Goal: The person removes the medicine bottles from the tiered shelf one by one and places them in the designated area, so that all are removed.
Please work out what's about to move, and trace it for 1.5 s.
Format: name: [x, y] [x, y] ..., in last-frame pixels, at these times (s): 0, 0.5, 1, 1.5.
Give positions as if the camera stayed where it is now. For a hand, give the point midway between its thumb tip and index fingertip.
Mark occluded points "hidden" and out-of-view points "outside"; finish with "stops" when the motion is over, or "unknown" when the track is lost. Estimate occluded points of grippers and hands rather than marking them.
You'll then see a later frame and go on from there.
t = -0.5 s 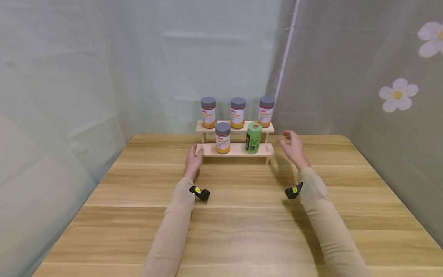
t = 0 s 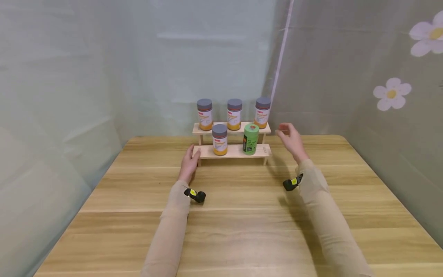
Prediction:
right hand: [271, 127] [268, 116] [261, 110] [258, 107]

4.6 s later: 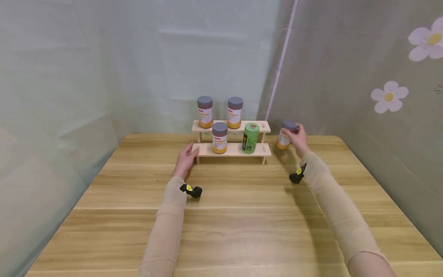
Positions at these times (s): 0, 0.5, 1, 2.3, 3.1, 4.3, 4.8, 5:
right hand: [282, 126] [279, 130] [277, 131] [276, 130] [277, 120] [261, 108] [251, 107] unknown

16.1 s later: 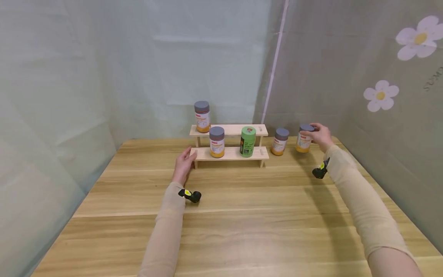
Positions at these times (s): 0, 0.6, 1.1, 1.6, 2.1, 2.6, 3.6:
white and orange medicine bottle with gray cap: [305, 138] [302, 143] [301, 143] stops
right hand: [299, 127] [297, 132] [294, 133] [294, 133] [297, 128] [293, 120] [263, 113]

